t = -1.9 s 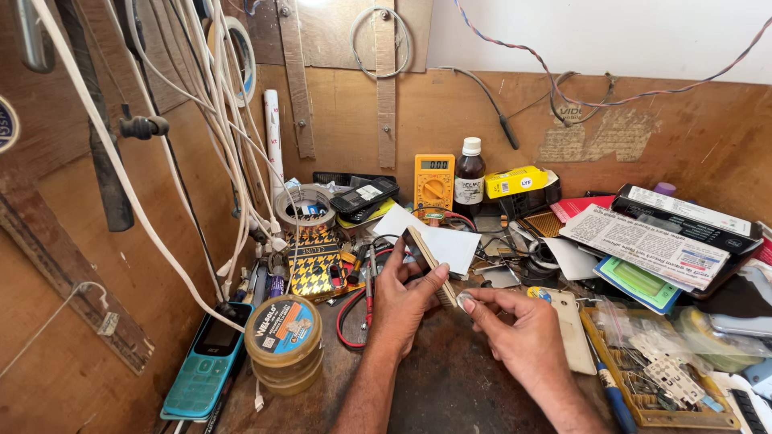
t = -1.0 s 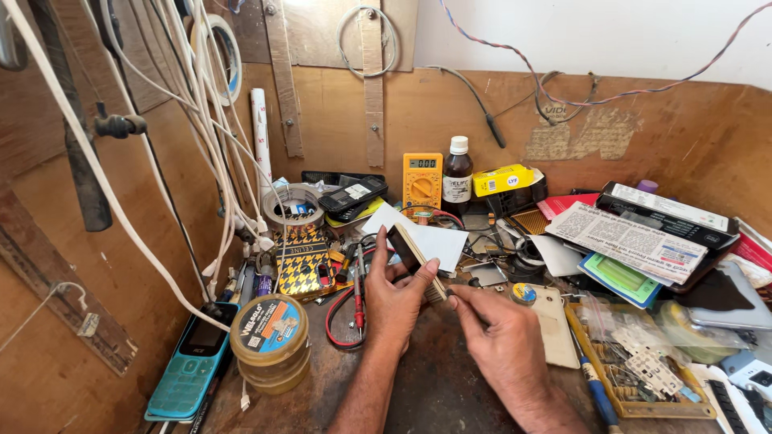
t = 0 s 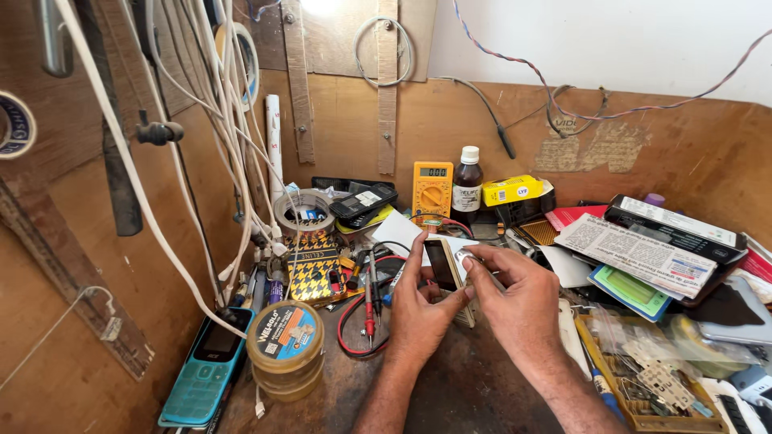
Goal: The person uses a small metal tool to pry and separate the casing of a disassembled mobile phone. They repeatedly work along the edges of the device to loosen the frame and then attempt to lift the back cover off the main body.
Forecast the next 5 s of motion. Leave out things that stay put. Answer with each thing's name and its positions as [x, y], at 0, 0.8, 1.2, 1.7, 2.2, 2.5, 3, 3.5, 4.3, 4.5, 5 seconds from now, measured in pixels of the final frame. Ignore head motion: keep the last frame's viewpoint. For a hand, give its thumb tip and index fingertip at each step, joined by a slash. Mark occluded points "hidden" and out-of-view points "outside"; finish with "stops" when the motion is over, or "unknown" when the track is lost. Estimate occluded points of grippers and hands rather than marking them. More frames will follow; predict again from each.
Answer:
phone body with screen and circuit board: [451, 271] [442, 267] [441, 268] [451, 275] [454, 268] [453, 267] [452, 268] [453, 267] [452, 268] [453, 268] [475, 278]
gold phone front casing with keypad: [446, 271] [439, 267] [437, 268] [446, 273] [449, 268] [448, 267] [449, 268] [449, 267] [449, 268] [449, 268] [472, 278]
small metal pry blade: [468, 260] [456, 258] [455, 257] [468, 279] [477, 259] [474, 261] [486, 282] [469, 258] [469, 259] [479, 255] [512, 283]
left hand: [470, 293]/[424, 229] [464, 288]/[425, 230] [465, 289]/[421, 238] [472, 294]/[429, 227] [469, 303]/[443, 229] [467, 305]/[443, 228] [462, 308]/[442, 227] [464, 307]/[439, 225] [463, 304]/[438, 225] [466, 300]/[429, 224] [455, 304]/[467, 247]
right hand: [468, 265]/[469, 250] [459, 265]/[462, 250] [455, 258]/[455, 249] [463, 270]/[461, 267] [476, 263]/[475, 253] [473, 264]/[471, 258] [470, 264]/[470, 268] [468, 264]/[469, 256] [462, 259]/[463, 254] [480, 260]/[480, 254] [482, 285]/[487, 289]

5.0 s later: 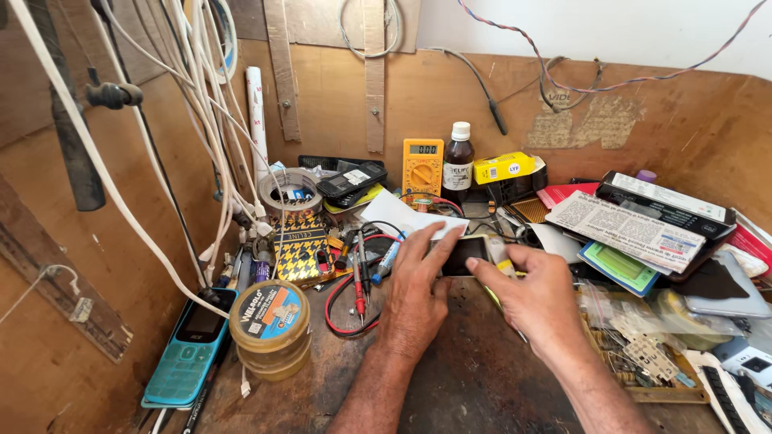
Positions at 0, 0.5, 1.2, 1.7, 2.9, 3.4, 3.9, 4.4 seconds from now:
phone body with screen and circuit board: [464, 257] [447, 258] [432, 267] [433, 273] [424, 266] stops
gold phone front casing with keypad: [462, 257] [445, 262] [429, 269] [429, 274] [420, 267] stops
small metal pry blade: [502, 262] [491, 290] [464, 287] [458, 295] [463, 294] [486, 307] [476, 308] [469, 285]
left hand: [445, 283]/[457, 224] [432, 239]/[439, 243] [421, 244]/[423, 232] [424, 251]/[415, 235] [432, 251]/[392, 228] [435, 252]/[399, 220] [440, 252]/[403, 213] [439, 253]/[405, 214]
right hand: [471, 263]/[477, 268] [466, 281]/[472, 266] [465, 289]/[460, 277] [458, 300]/[452, 281] [466, 304]/[468, 285] [471, 298]/[474, 285] [473, 302]/[475, 302] [467, 289]/[469, 278]

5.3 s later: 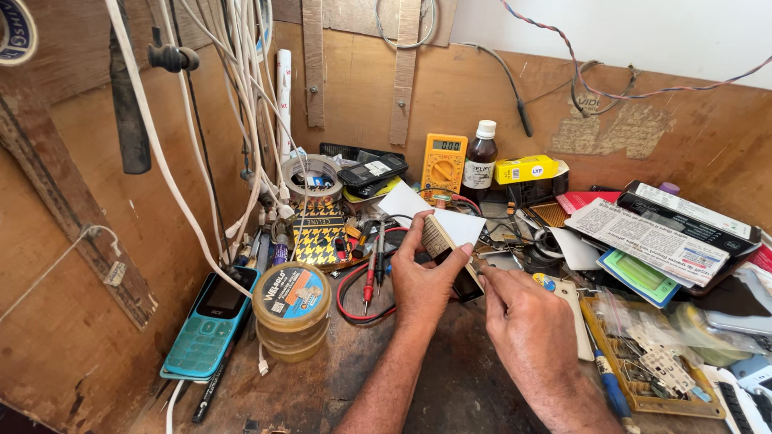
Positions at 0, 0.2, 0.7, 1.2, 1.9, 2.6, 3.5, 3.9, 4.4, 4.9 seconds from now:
phone body with screen and circuit board: [455, 258] [452, 258] [453, 259] [454, 254] [444, 247] [459, 259] [463, 259] [464, 256] [463, 263] [463, 264]
small metal pry blade: [481, 274] [482, 273] [490, 296] [497, 299] [486, 299] [517, 298] [505, 298] [505, 300] [507, 280] [470, 244]
left hand: [467, 247]/[437, 210] [463, 245]/[430, 211] [453, 233]/[436, 211] [468, 252]/[423, 203] [435, 238]/[422, 209] [464, 251]/[430, 217] [480, 276]/[434, 220] [474, 274]/[434, 219] [468, 264]/[437, 218] [468, 268]/[438, 218]
right hand: [482, 285]/[484, 275] [482, 276]/[480, 264] [479, 278]/[475, 279] [488, 280]/[486, 280] [467, 304]/[485, 290] [491, 287]/[491, 277] [490, 300]/[503, 254] [487, 294]/[497, 258] [526, 263]/[503, 267] [469, 247]/[474, 240]

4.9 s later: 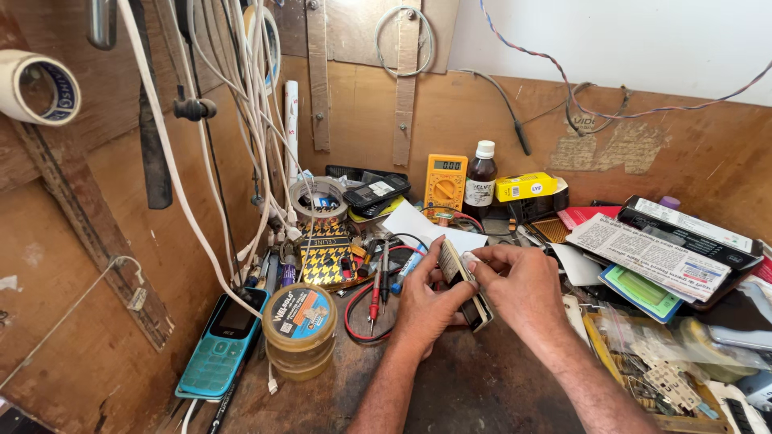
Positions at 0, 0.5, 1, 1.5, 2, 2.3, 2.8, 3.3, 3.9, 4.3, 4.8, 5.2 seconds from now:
phone body with screen and circuit board: [467, 282] [460, 280] [467, 281] [460, 275] [467, 272] [474, 277] [489, 283] [503, 286] [490, 284] [493, 282] [495, 279] [478, 293]
gold phone front casing with keypad: [461, 283] [456, 280] [461, 282] [454, 277] [462, 274] [467, 280] [477, 285] [479, 282] [442, 283] [415, 271] [414, 255] [398, 267]
small metal pry blade: [473, 263] [469, 259] [476, 256] [516, 316] [520, 316] [521, 308] [528, 298] [540, 295] [538, 335] [538, 332] [543, 330] [535, 332]
left hand: [471, 287]/[442, 237] [468, 283]/[444, 240] [469, 285]/[439, 239] [461, 274]/[436, 235] [469, 277]/[444, 232] [473, 280]/[449, 240] [486, 275]/[458, 245] [493, 266]/[468, 252] [455, 257]/[448, 267] [430, 251]/[427, 265] [423, 273]/[409, 248] [461, 269]/[452, 255]
right hand: [472, 266]/[477, 259] [469, 264]/[471, 257] [477, 256]/[485, 250] [483, 294]/[483, 294] [485, 301]/[479, 277] [498, 294]/[481, 282] [511, 288]/[496, 309] [526, 285]/[507, 305] [528, 289]/[512, 306] [533, 288]/[514, 305] [541, 286]/[512, 301] [528, 285]/[505, 299]

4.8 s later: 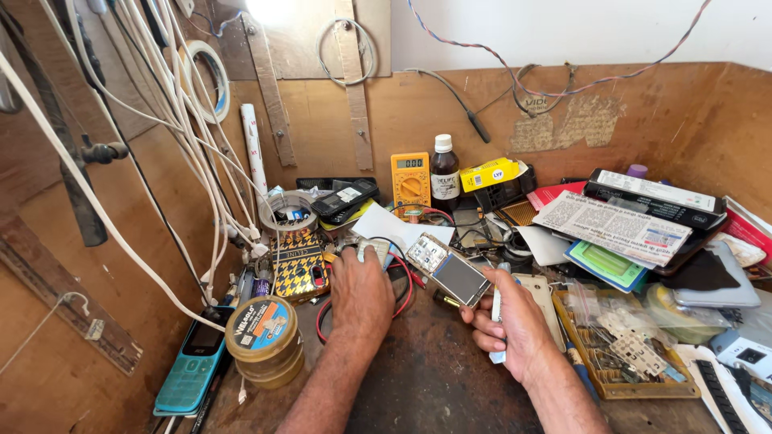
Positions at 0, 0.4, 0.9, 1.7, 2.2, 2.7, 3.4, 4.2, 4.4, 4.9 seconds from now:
phone body with screen and circuit board: [448, 270] [433, 286] [432, 293] [410, 300] [407, 314] [412, 299] [411, 298] [409, 276] [415, 276] [426, 275]
gold phone front casing with keypad: [372, 257] [358, 271] stops
small metal pry blade: [497, 313] [489, 316] [494, 291] [437, 242] [451, 227] [464, 213] [450, 233] [454, 297] [463, 286] [475, 283]
left hand: [382, 274]/[367, 251] [414, 264]/[408, 252] [419, 307]/[422, 285] [410, 302]/[420, 293] [407, 306]/[419, 294] [405, 302]/[415, 289] [405, 300]/[417, 286] [404, 290]/[404, 277] [406, 291]/[406, 276] [422, 289]/[421, 277]
right hand: [491, 271]/[467, 289] [476, 272]/[459, 288] [460, 278]/[464, 283] [422, 241]/[442, 229] [396, 239]/[428, 232] [455, 219]/[484, 214] [445, 237]/[472, 231] [430, 286]/[430, 301] [440, 287]/[438, 299] [446, 283]/[449, 293]

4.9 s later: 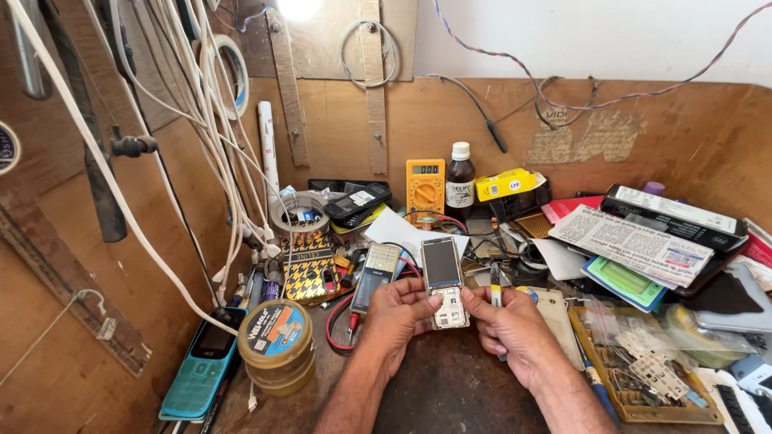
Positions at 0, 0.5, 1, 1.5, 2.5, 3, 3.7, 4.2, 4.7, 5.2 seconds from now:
phone body with screen and circuit board: [445, 282] [447, 285] [441, 286] [424, 276] stops
small metal pry blade: [496, 293] [496, 293] [491, 294] [472, 297] [459, 294] [456, 298] [459, 298] [462, 304] [467, 309] [497, 297]
left hand: [441, 296]/[439, 284] [441, 299]/[438, 287] [433, 282]/[438, 272] [420, 286]/[419, 269] [422, 288]/[416, 272] [422, 288]/[417, 273] [423, 291]/[420, 278] [423, 289]/[425, 279] [423, 288]/[425, 279] [430, 284]/[428, 280]
right hand: [466, 292]/[468, 301] [466, 294]/[468, 304] [460, 294]/[461, 305] [489, 267]/[464, 276] [458, 299]/[465, 292] [455, 300]/[461, 292] [458, 303]/[461, 296] [459, 302]/[460, 295] [463, 301]/[461, 299] [466, 283]/[469, 297]

